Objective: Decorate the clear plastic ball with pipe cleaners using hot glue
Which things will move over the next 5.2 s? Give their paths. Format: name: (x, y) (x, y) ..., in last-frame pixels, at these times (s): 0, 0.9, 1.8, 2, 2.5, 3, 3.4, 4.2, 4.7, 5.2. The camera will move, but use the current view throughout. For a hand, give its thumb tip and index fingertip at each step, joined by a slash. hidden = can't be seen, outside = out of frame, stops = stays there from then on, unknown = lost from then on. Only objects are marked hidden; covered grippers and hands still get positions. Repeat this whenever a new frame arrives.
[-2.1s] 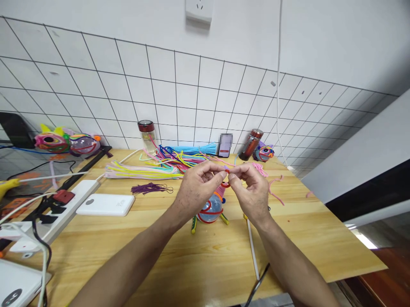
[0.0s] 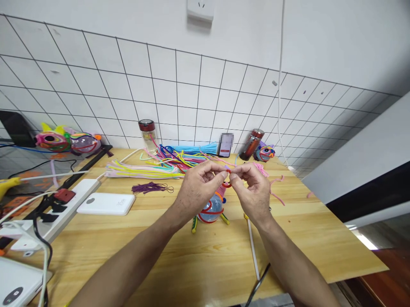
right hand: (231, 173)/(231, 175) (231, 174)/(230, 176) (232, 173)/(232, 174) (232, 174)/(232, 173) (232, 174)/(232, 173) (233, 175)/(233, 174) (232, 174)/(232, 174) (231, 174)/(231, 175) (231, 174)/(231, 173) (233, 171)/(231, 166)

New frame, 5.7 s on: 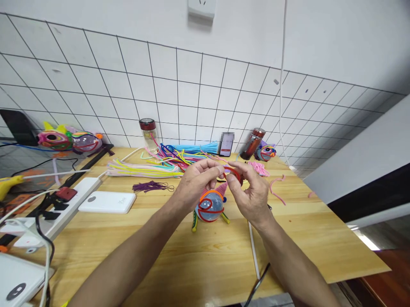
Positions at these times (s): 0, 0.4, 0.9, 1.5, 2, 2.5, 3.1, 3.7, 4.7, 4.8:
right hand: (229, 174)/(226, 164) (224, 177)/(223, 162) (223, 176)/(222, 166) (224, 175)/(221, 165) (226, 176)/(221, 167) (232, 172)/(231, 164) (229, 172)/(229, 163) (231, 170)/(230, 165) (228, 174)/(223, 174) (228, 175)/(224, 175)

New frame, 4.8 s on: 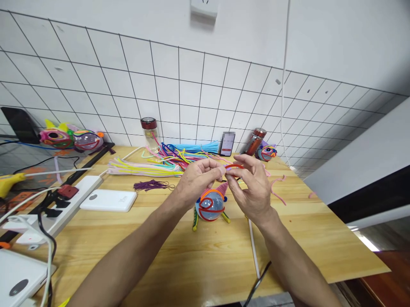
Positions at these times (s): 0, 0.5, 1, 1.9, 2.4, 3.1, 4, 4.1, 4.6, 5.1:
right hand: (230, 174)/(225, 174) (228, 174)/(224, 168) (232, 170)/(232, 176) (238, 175)/(243, 156) (245, 171)/(239, 175) (246, 172)/(237, 166) (253, 170)/(236, 161) (253, 171)/(236, 162) (249, 172)/(242, 163) (253, 169)/(241, 157)

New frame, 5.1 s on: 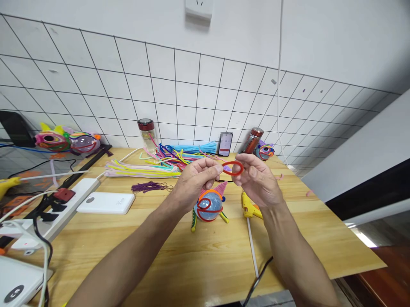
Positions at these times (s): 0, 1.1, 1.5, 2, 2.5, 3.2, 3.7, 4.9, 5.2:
red pipe cleaner loop: (233, 168) (232, 170) (232, 171) (233, 171) (233, 171) (233, 171) (234, 171) (232, 179) (231, 178)
left hand: (229, 166)/(219, 171) (227, 167)/(218, 170) (229, 168)/(219, 172) (229, 169)/(221, 173) (224, 166)/(221, 171) (226, 168)/(218, 175) (228, 172)/(221, 175) (230, 177)/(226, 179) (229, 177)/(227, 180)
right hand: (248, 169)/(237, 157) (226, 175)/(225, 157) (224, 176)/(221, 161) (226, 175)/(222, 162) (227, 175)/(222, 161) (227, 173)/(223, 162) (228, 173)/(224, 164) (233, 174)/(232, 178) (232, 174)/(231, 179)

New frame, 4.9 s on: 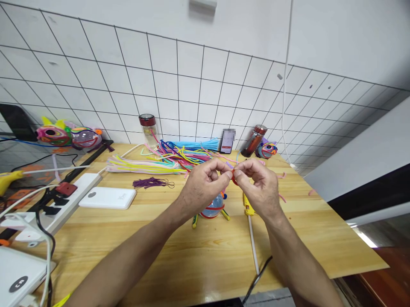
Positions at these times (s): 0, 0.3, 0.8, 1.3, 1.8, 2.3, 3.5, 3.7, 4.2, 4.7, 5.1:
red pipe cleaner loop: (235, 177) (234, 176) (234, 173) (231, 178) (229, 176) (229, 167) (229, 167) (230, 167) stops
left hand: (233, 175)/(230, 176) (233, 174)/(230, 177) (232, 171)/(226, 174) (238, 173)/(226, 176) (226, 171)/(225, 178) (228, 173)/(222, 181) (226, 160)/(220, 169) (231, 166)/(221, 171) (227, 174)/(233, 157) (224, 169)/(233, 158) (226, 168)/(232, 161)
right hand: (236, 171)/(235, 176) (236, 171)/(234, 177) (236, 169)/(235, 171) (229, 171)/(227, 170) (227, 174)/(225, 165) (228, 171)/(230, 160) (235, 164)/(238, 170) (234, 164)/(238, 170) (237, 157)/(239, 167) (236, 159)/(239, 167) (236, 162)/(237, 164)

